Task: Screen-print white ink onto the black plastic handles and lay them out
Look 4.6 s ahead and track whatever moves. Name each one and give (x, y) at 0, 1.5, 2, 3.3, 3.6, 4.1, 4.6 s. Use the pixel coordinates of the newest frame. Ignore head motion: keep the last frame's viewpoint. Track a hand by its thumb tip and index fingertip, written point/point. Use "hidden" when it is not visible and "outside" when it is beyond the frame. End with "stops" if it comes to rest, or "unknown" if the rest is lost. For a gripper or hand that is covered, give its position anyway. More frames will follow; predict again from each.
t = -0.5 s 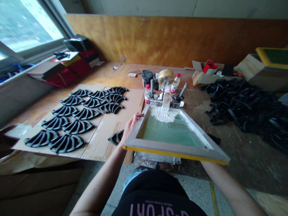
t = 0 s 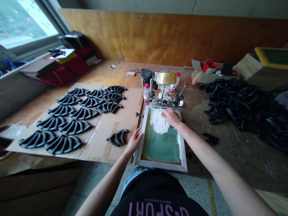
screen-printing frame with green mesh: (162, 138) (173, 110) (173, 110) (164, 139) (162, 137) (162, 138) (164, 140)
small ink squeegee: (164, 114) (166, 97) (166, 97) (166, 97) (165, 108) (163, 124) (164, 108)
curved black plastic handle: hidden (160, 125) (108, 149) (108, 146) stops
left hand: (143, 133)/(142, 128) (154, 130)/(157, 132) (111, 146)/(112, 152) (139, 132)/(142, 130) (143, 137)/(141, 131) (143, 137)/(141, 132) (137, 130)/(141, 128)
right hand: (163, 117)/(162, 116) (162, 131)/(162, 129) (203, 138)/(205, 142) (190, 124)/(186, 121) (167, 112)/(166, 105) (166, 126)/(164, 128) (166, 111)/(164, 102)

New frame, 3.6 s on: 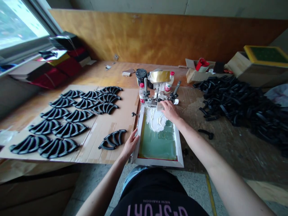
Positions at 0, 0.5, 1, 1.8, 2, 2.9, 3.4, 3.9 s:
screen-printing frame with green mesh: (158, 135) (158, 135) (160, 137) (185, 100) stops
small ink squeegee: (160, 106) (159, 122) (160, 106) hidden hidden hidden hidden hidden
curved black plastic handle: (105, 147) (105, 147) (105, 147) (105, 147) (105, 147) (101, 139) stops
curved black plastic handle: hidden hidden hidden (132, 137) (107, 148) (81, 146) (81, 141) (81, 139)
left hand: (140, 135)/(137, 130) (139, 136)/(138, 131) (132, 129)/(136, 127) (137, 135)/(143, 138) (114, 145)/(119, 150) (101, 143)/(98, 145) (102, 139)/(100, 142) (102, 137)/(102, 141)
right hand: (163, 110)/(161, 104) (162, 124)/(159, 126) (161, 109)/(159, 100) (146, 137)/(145, 136) (124, 145)/(122, 141) (116, 143)/(116, 137) stops

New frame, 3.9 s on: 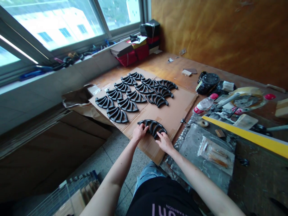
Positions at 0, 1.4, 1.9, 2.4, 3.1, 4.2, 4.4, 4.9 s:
curved black plastic handle: (160, 131) (154, 113) hidden hidden hidden hidden hidden hidden
curved black plastic handle: (156, 130) (152, 110) hidden hidden hidden hidden hidden hidden
curved black plastic handle: (152, 128) (149, 108) hidden hidden hidden hidden hidden hidden
curved black plastic handle: (147, 126) (145, 107) hidden hidden hidden hidden hidden hidden
curved black plastic handle: (142, 125) (141, 107) hidden hidden hidden hidden hidden hidden
left hand: (148, 127)/(145, 129) (155, 116)/(151, 109) unknown
right hand: (157, 141)/(157, 132) (161, 143)/(161, 136) (212, 161)/(210, 154) outside unknown

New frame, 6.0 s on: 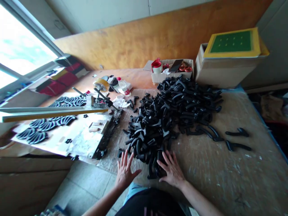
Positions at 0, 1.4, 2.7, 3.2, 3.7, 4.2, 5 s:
screen-printing frame with green mesh: (56, 113) (56, 113) (56, 113) (56, 113) (56, 113) (56, 113) (62, 136)
heap of black plastic handles: (164, 123) (150, 113) (146, 119) (132, 124) (87, 129) (76, 121) (76, 121)
left hand: (139, 166)/(134, 151) (135, 105)/(137, 104) (135, 107)/(138, 105) (124, 132)/(128, 122) (88, 143)/(96, 137) (54, 137)/(61, 136) (48, 129)/(62, 126)
right hand: (162, 179)/(158, 162) (133, 144)/(131, 140) (134, 111)/(138, 110) (130, 120)/(134, 119) (97, 129)/(101, 122) (86, 128)/(84, 125) (83, 115)/(86, 107)

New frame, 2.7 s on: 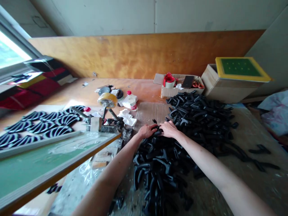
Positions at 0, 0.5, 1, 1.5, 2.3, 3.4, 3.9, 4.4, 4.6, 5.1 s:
screen-printing frame with green mesh: (50, 161) (50, 161) (50, 161) (50, 161) (51, 194) (37, 200) outside outside stops
small ink squeegee: (95, 125) (95, 125) (95, 125) (95, 125) (95, 125) (67, 155) (71, 134) stops
heap of black plastic handles: (180, 147) (196, 178) (133, 212) (103, 179) stops
curved black plastic handle: hidden hidden hidden hidden hidden hidden hidden hidden (133, 166) (90, 162)
left hand: (156, 129)/(157, 125) (163, 172)/(165, 156) (113, 203)/(121, 187) (31, 194)/(45, 188) (24, 184)/(48, 170) (33, 184)/(53, 168) outside/(22, 151) unknown
right hand: (157, 134)/(160, 132) (172, 156)/(175, 153) (124, 175)/(126, 160) (88, 164)/(85, 159) (91, 148)/(97, 136) (75, 156)/(73, 149) (96, 163)/(97, 154) (119, 172)/(119, 170) (132, 172)/(133, 167) (92, 155)/(98, 163)

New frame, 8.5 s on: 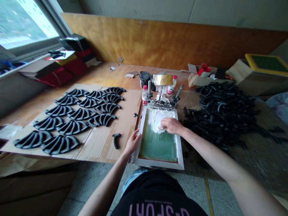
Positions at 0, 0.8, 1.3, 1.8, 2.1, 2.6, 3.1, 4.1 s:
screen-printing frame with green mesh: (159, 137) (174, 106) (169, 107) (169, 107) (172, 106) (173, 108) (167, 120) (160, 137)
small ink squeegee: (161, 127) (165, 97) (165, 97) (165, 97) (165, 97) (165, 97) (165, 97) (160, 125)
curved black plastic handle: hidden (162, 126) (135, 136) (114, 144) (113, 144) (111, 143) stops
curved black plastic handle: hidden hidden hidden (175, 126) (159, 126) (161, 126) hidden hidden
left hand: (141, 134)/(140, 130) (132, 104)/(141, 105) (135, 136)/(138, 141) (117, 126)/(121, 131) (131, 101)/(137, 108) (134, 103)/(141, 108) unknown
right hand: (163, 127)/(163, 129) (175, 118)/(176, 114) (165, 137)/(163, 137) (176, 131)/(174, 128) (161, 129)/(158, 127) (156, 137)/(154, 128) (181, 118)/(181, 111) (161, 127)/(158, 125)

